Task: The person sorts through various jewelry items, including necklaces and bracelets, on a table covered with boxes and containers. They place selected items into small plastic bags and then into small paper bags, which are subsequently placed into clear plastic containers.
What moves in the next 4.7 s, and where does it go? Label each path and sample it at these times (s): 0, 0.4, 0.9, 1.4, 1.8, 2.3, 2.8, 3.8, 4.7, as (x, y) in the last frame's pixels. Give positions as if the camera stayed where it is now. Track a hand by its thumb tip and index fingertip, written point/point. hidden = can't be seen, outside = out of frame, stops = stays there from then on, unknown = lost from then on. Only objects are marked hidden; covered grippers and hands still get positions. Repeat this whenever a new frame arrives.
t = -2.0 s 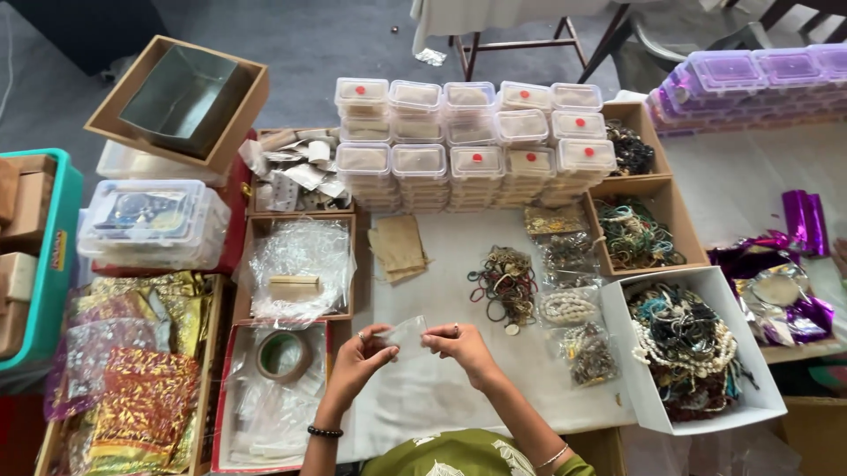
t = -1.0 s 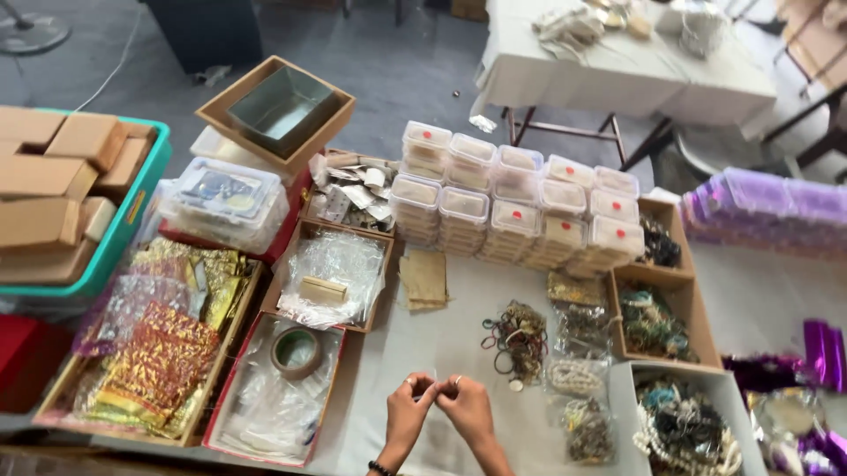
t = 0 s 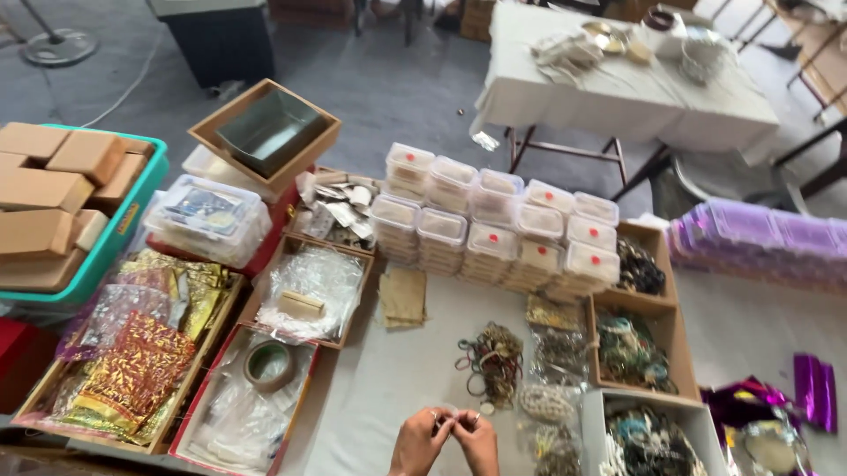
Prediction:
small clear plastic bag: (450, 419) (467, 411) (449, 419) (445, 433) (442, 436) (440, 426) (429, 435) (450, 361) (430, 341)
green beaded necklace: hidden hidden hidden hidden hidden hidden hidden (488, 335) (442, 322)
left hand: (451, 421)/(448, 414) (455, 410)/(439, 387) (450, 447)/(452, 391) (447, 455)/(455, 411) (460, 453)/(454, 408) (449, 441)/(445, 404) (435, 447)/(427, 419) (464, 375)/(447, 342) (444, 350)/(430, 324)
right hand: (451, 418)/(452, 417) (463, 422)/(482, 431) (442, 425)/(453, 421) (439, 431)/(436, 429) (446, 429)/(451, 432) (444, 419)/(440, 421) (478, 347)/(479, 334) (494, 307)/(499, 302) (452, 289)/(458, 285)

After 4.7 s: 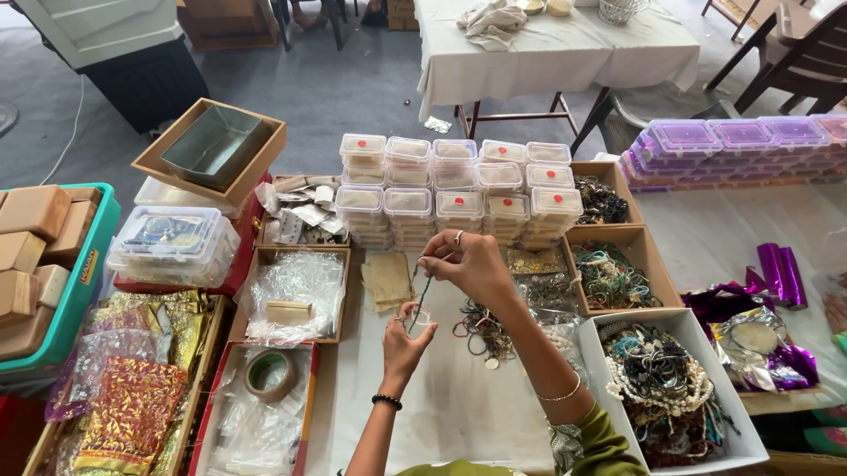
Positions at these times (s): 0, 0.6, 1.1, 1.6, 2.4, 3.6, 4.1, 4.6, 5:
small clear plastic bag: (420, 321) (404, 327) (395, 326) (404, 328) (414, 331) (424, 326) (426, 323) (437, 331) (441, 339)
green beaded necklace: (422, 294) (403, 291) (414, 298) (429, 305) (430, 296) (425, 320) (426, 322) (437, 331) (441, 340)
left hand: (435, 325)/(415, 305) (424, 330)/(399, 311) (413, 328)/(391, 312) (422, 333)/(400, 313) (430, 336)/(411, 315) (441, 331)/(421, 309) (441, 332)/(421, 308) (452, 342)/(441, 319) (455, 346)/(444, 325)
right hand: (423, 261)/(427, 256) (412, 274)/(417, 266) (429, 279)/(433, 271) (433, 279)/(435, 271) (442, 272)/(438, 262) (433, 304)/(425, 301) (434, 313)/(428, 309) (447, 333)/(438, 325) (462, 342)/(446, 335)

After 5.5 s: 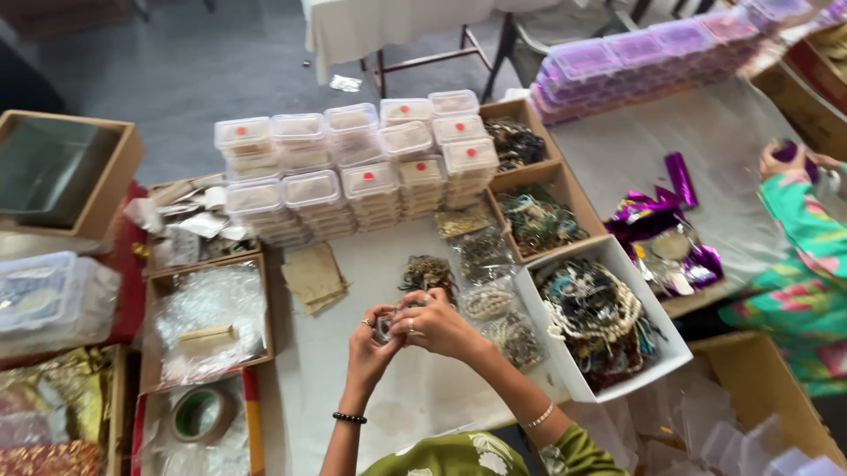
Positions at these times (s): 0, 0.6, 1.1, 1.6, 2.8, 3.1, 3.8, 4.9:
small clear plastic bag: (385, 327) (387, 345) (395, 348) (392, 352) (391, 394) (382, 392) (379, 382) (359, 338)
green beaded necklace: (384, 328) (388, 346) (396, 350) (394, 356) (398, 400) (389, 399) (385, 390) (361, 341)
left hand: (405, 331)/(390, 309) (397, 354)/(386, 333) (407, 357)/(390, 343) (401, 362)/(387, 345) (390, 383)/(389, 374) (369, 388)/(376, 385) (363, 381)/(370, 376) (346, 340)/(347, 333)
right hand: (407, 343)/(393, 336) (415, 347)/(391, 345) (417, 354)/(403, 355) (410, 369)/(396, 364) (400, 371)/(393, 368) (389, 368)/(383, 360) (387, 361)/(380, 352) (371, 336)/(364, 324)

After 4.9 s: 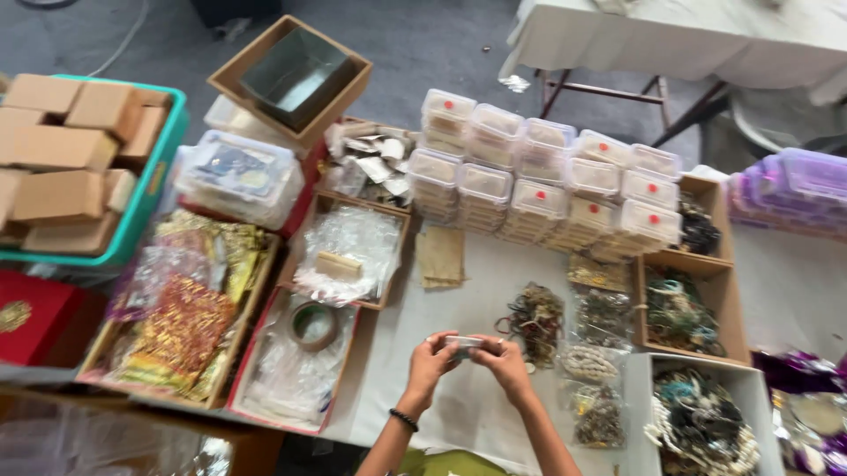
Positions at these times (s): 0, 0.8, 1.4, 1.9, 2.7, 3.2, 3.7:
small clear plastic bag: (463, 346) (456, 325) (489, 367) (494, 382) (463, 346) hidden hidden
green beaded necklace: (463, 350) (460, 328) (492, 368) (497, 383) (464, 345) hidden hidden
small clear container of dark jewelry: (236, 165) (236, 165) (236, 165) (236, 165) (236, 165) (236, 165) (259, 172)
larger clear lidded container: (241, 193) (241, 193) (241, 193) (241, 193) (241, 193) (241, 193) (258, 196)
left hand: (453, 343)/(455, 336) (203, 383)/(201, 380) (319, 267)/(317, 262) (385, 318)/(384, 310) (314, 458)/(316, 449) (217, 233)/(203, 225) (234, 173)/(209, 171)
right hand: (474, 351)/(471, 336) (468, 326)/(464, 323) (493, 377)/(504, 357) (497, 392)/(505, 376) (468, 347)/(471, 331) (403, 291)/(413, 274) (286, 185)/(320, 174)

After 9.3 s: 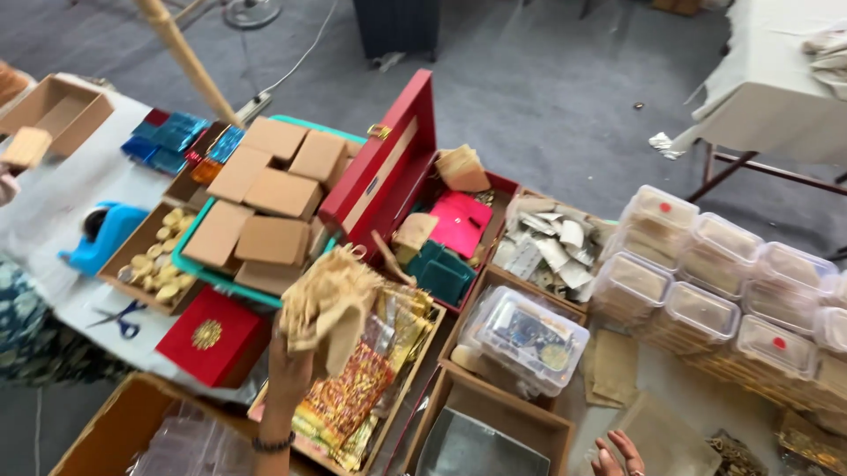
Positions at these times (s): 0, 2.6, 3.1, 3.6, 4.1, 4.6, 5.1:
small clear container of dark jewelry: (529, 332) (529, 332) (529, 332) (529, 332) (519, 347) (472, 222) hidden
cardboard tray holding a metal tin: (487, 436) hidden hidden (503, 449) (509, 439) stops
large red hinged case: (423, 212) (423, 212) (423, 212) (423, 212) (423, 231) (428, 219) (438, 222)
large bunch of beige pouches: (328, 304) hidden hidden (374, 363) stops
left hand: (318, 335)/(312, 315) (441, 212)/(438, 186) (447, 184)/(450, 174) (358, 261)/(336, 225) (351, 235)/(344, 218) (359, 228)/(352, 208) (456, 305)/(455, 290)

